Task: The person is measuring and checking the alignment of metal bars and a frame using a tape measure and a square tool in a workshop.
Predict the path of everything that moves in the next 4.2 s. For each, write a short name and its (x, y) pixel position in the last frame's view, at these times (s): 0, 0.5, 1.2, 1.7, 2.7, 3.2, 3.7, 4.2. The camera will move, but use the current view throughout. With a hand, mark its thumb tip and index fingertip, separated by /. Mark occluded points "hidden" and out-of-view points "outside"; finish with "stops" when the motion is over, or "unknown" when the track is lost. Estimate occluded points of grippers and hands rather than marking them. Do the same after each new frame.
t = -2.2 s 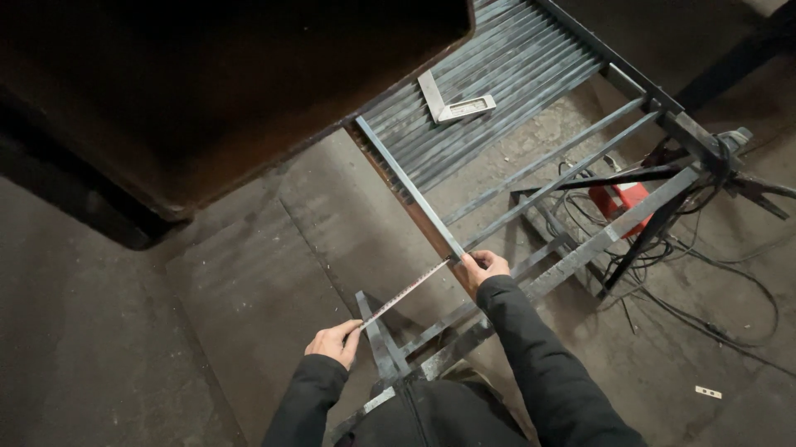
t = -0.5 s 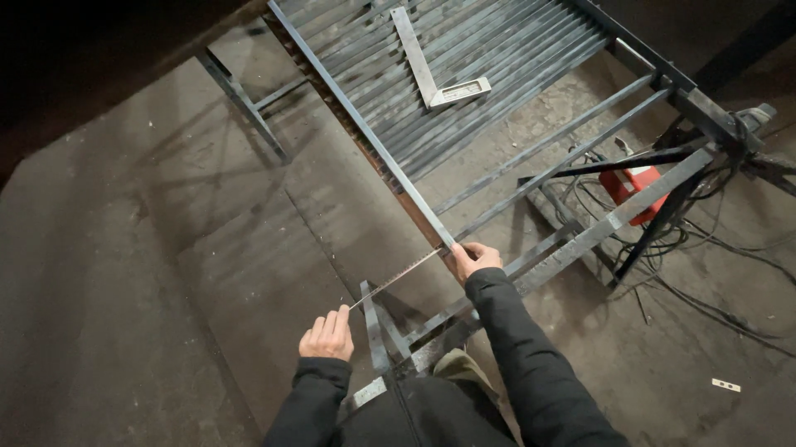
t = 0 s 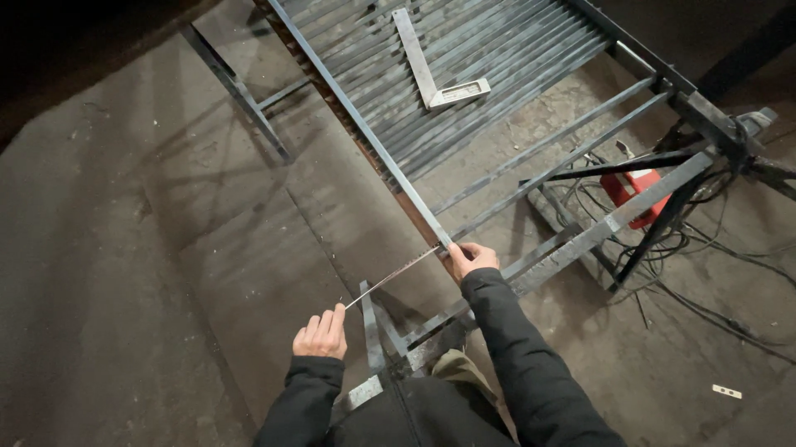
tape measure: (386, 281) (385, 281) (384, 281) (384, 273) (365, 277) (384, 277) stops
left hand: (335, 319)/(337, 305) (334, 318)/(337, 305) (343, 311)/(339, 308) (340, 305)/(335, 308) (321, 320)/(323, 311) (337, 314)/(338, 306) stops

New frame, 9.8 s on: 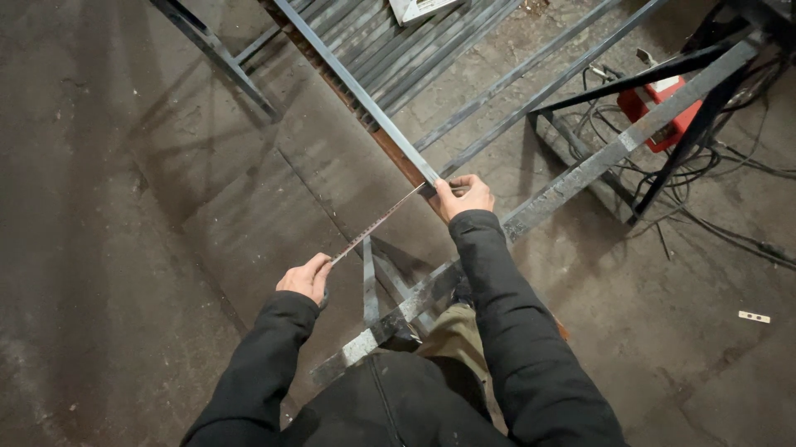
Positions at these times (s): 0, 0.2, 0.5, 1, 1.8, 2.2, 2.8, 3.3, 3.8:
tape measure: (372, 227) (372, 227) (372, 227) (371, 226) (371, 227) (371, 227) (369, 228) (369, 227) (346, 233)
left hand: (330, 265)/(327, 261) (330, 264)/(328, 261) (330, 264)/(328, 261) (329, 266)/(327, 262) (327, 265)/(326, 261) (328, 265)/(326, 261) (323, 266)/(321, 262) (320, 264)/(321, 263) (295, 267)/(296, 266)

